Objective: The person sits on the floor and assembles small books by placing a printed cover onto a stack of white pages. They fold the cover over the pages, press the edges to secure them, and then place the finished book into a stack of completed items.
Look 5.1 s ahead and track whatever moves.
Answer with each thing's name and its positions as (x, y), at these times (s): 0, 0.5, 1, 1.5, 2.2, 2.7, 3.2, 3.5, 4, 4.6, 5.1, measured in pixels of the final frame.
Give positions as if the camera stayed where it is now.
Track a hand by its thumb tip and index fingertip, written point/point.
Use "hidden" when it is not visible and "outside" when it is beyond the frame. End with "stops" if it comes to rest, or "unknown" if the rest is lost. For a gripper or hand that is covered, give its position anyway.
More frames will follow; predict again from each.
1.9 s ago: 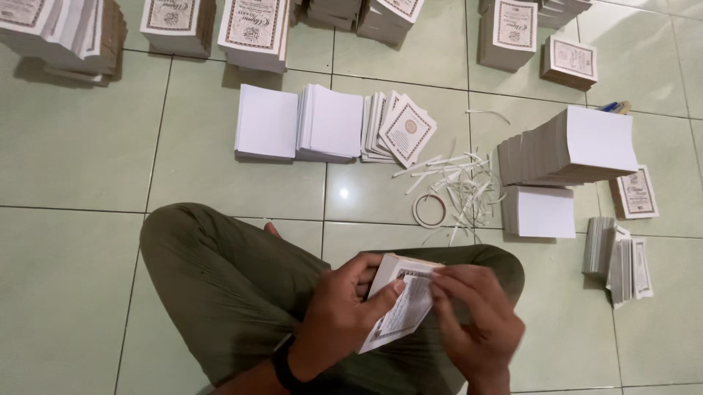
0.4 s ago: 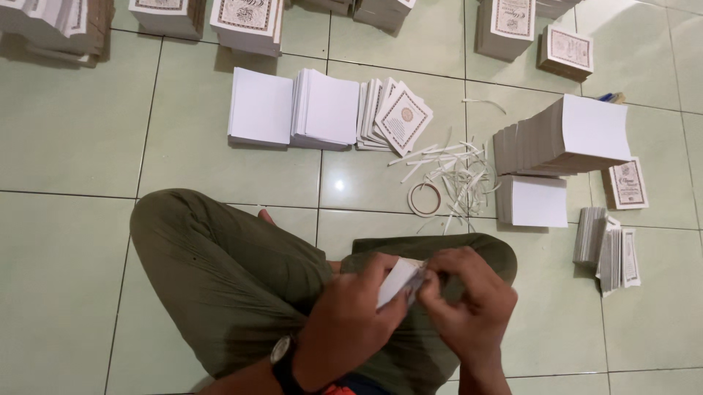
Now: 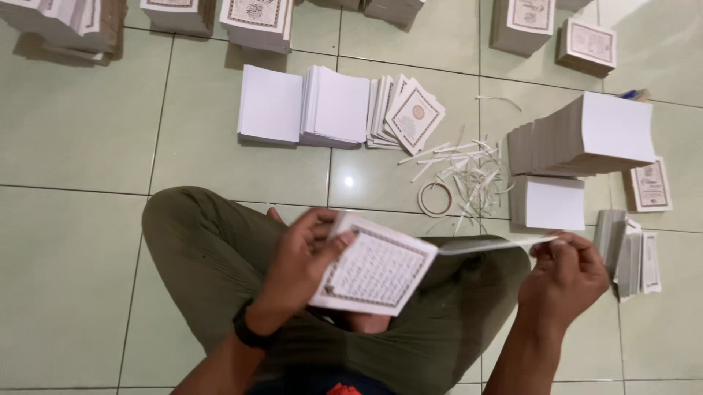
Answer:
small book block with bordered printed pages: (373, 267) (358, 207) (356, 215) stops
folded white sheet with gold ornamental print inside: hidden hidden hidden (334, 99) (332, 102) (331, 119) (329, 115) (328, 116) (328, 114) (327, 109) (323, 101)
left hand: (352, 236)/(350, 228) (323, 180)/(323, 177) (335, 193)/(329, 184) (320, 195)/(309, 181) (301, 174)/(286, 158) (310, 120)/(316, 114) (286, 118)/(286, 116) (287, 121)/(286, 119) (290, 122)/(290, 121) (293, 118)/(292, 122) (297, 123)/(294, 128)
right hand: (553, 246)/(552, 242) (430, 199)/(422, 206) (369, 211)/(383, 198) (342, 161)/(339, 126) (336, 138)/(344, 132) (332, 141)/(343, 119) (356, 130)/(384, 126) (349, 132)/(371, 127) (359, 126)/(378, 119) (364, 117)/(381, 106) (361, 109)/(379, 97)

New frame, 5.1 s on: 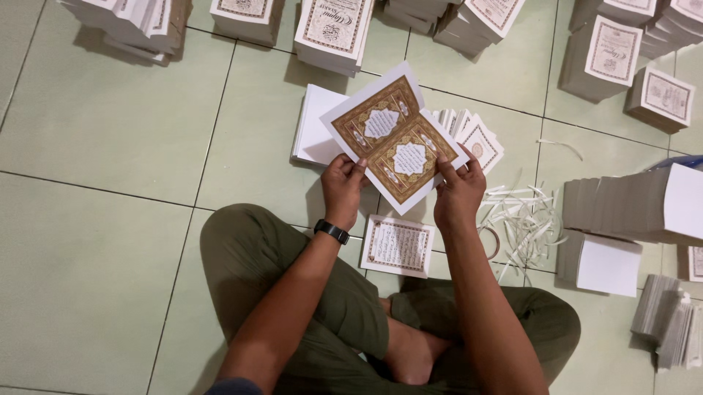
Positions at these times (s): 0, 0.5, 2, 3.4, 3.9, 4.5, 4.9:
folded white sheet with gold ornamental print inside: (394, 138) (406, 145) (335, 139) (495, 268) (492, 276) (498, 305) (457, 323)
extra folded white sheet: hidden (391, 189) (374, 171) (408, 142) stops
left hand: (364, 159)/(360, 164) (377, 163)/(375, 158) (322, 147)/(324, 143) (446, 282)/(442, 257) (426, 289)/(422, 264) (443, 378)/(452, 303) (426, 311)/(432, 299)
right hand: (438, 156)/(456, 144) (442, 143)/(453, 139) (381, 188)/(393, 166) (551, 298)/(578, 278) (558, 312)/(585, 288) (569, 339)/(595, 323) (433, 389)/(439, 359)

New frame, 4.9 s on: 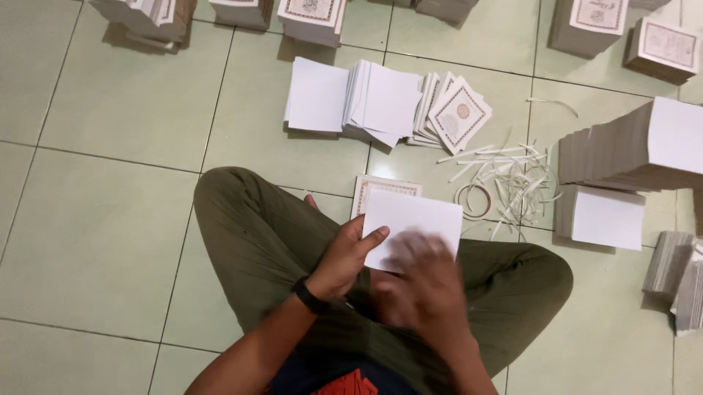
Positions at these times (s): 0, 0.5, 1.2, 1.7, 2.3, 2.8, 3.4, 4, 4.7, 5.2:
folded white sheet with gold ornamental print inside: (411, 230) (403, 231) (396, 237) (398, 234) (398, 234) (399, 234) (399, 233) (399, 232) (387, 204) (389, 197)
left hand: (387, 226)/(395, 219) (376, 217)/(369, 210) (378, 210)/(376, 207) (375, 206)/(374, 203) (376, 206)/(374, 204) (376, 205)/(376, 205) (375, 204)/(375, 204) (376, 205)/(375, 203) (358, 188)/(354, 181) (359, 185)/(355, 179)
right hand: (384, 282)/(389, 256) (426, 220)/(435, 205) (391, 174)/(392, 167) (391, 171)/(397, 173) (406, 176)/(407, 175) (401, 175)/(394, 177) (405, 178)/(400, 172) (409, 176)/(407, 169) (414, 207)/(420, 202) (417, 203)/(424, 198)

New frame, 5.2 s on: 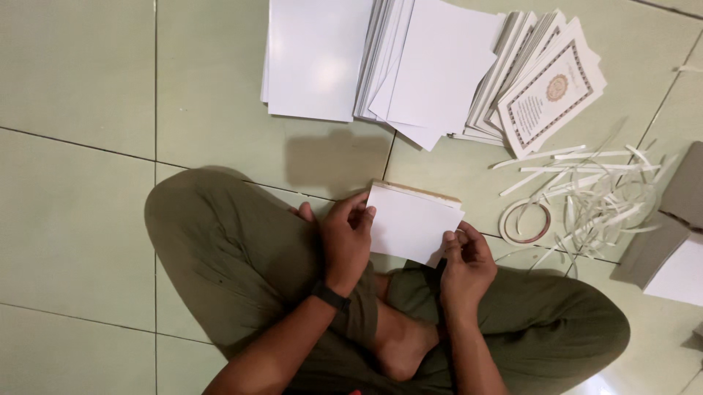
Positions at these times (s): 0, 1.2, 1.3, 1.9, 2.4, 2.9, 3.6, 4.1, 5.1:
left hand: (371, 208)/(367, 194) (370, 201)/(370, 192) (370, 200)/(370, 193) (372, 199)/(371, 190) (369, 200)/(369, 187) (371, 200)/(370, 189) (369, 204)/(367, 192) (372, 203)/(369, 187) (396, 189)/(376, 172)
right hand: (450, 233)/(461, 224) (453, 223)/(460, 214) (453, 223)/(459, 214) (453, 224)/(460, 215) (452, 221)/(461, 213) (454, 221)/(461, 212) (451, 223)/(462, 214) (454, 227)/(461, 216) (447, 211)/(485, 205)

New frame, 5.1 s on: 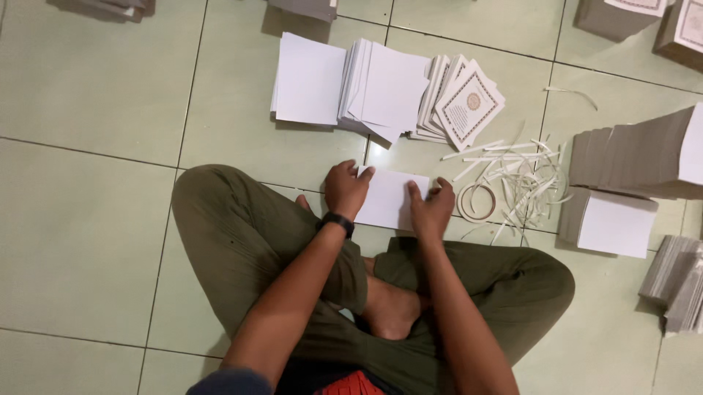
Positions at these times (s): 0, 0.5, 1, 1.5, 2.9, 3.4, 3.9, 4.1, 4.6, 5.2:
small book block with bordered printed pages: hidden hidden hidden hidden (415, 212) (409, 226) (406, 209) (393, 213) (390, 221) (387, 228)
left hand: (372, 170)/(356, 164) (378, 168)/(363, 168) (367, 167)/(361, 167) (384, 172)/(364, 165) (400, 197)/(402, 191) (398, 221)/(404, 194) (389, 203)/(385, 183) (383, 200)/(380, 184) (386, 199)/(387, 186) (384, 206)/(384, 201)
right hand: (412, 183)/(439, 180) (392, 169)/(427, 174) (420, 176)/(430, 179) (389, 168)/(437, 169) (393, 251)/(386, 242) (452, 213)/(454, 202) (437, 213)/(438, 207) (398, 198)/(395, 193) (386, 193)/(385, 191) (386, 196)/(393, 199)

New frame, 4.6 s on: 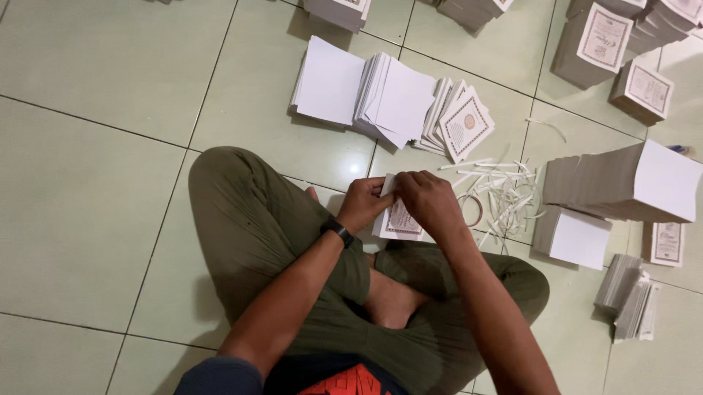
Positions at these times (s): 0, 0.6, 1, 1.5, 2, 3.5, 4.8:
small book block with bordered printed pages: (400, 214) (399, 219) (399, 214) (399, 205) (391, 209) (394, 200) (394, 200)
folded bordered insert with gold medallion and portraits: (466, 125) (466, 125) (466, 125) (466, 125) (470, 125) (415, 265) (400, 226)
left hand: (398, 193)/(397, 183) (398, 198)/(397, 195) (399, 197)/(403, 189) (389, 185)/(386, 174) (383, 188)/(372, 180) (421, 226)/(425, 217) (386, 195)/(382, 191)
right hand: (401, 186)/(401, 184) (401, 189)/(407, 192) (412, 181)/(411, 177) (525, 217)/(520, 218) (453, 169)/(473, 144) (559, 253)/(505, 232) (428, 220)/(432, 212)

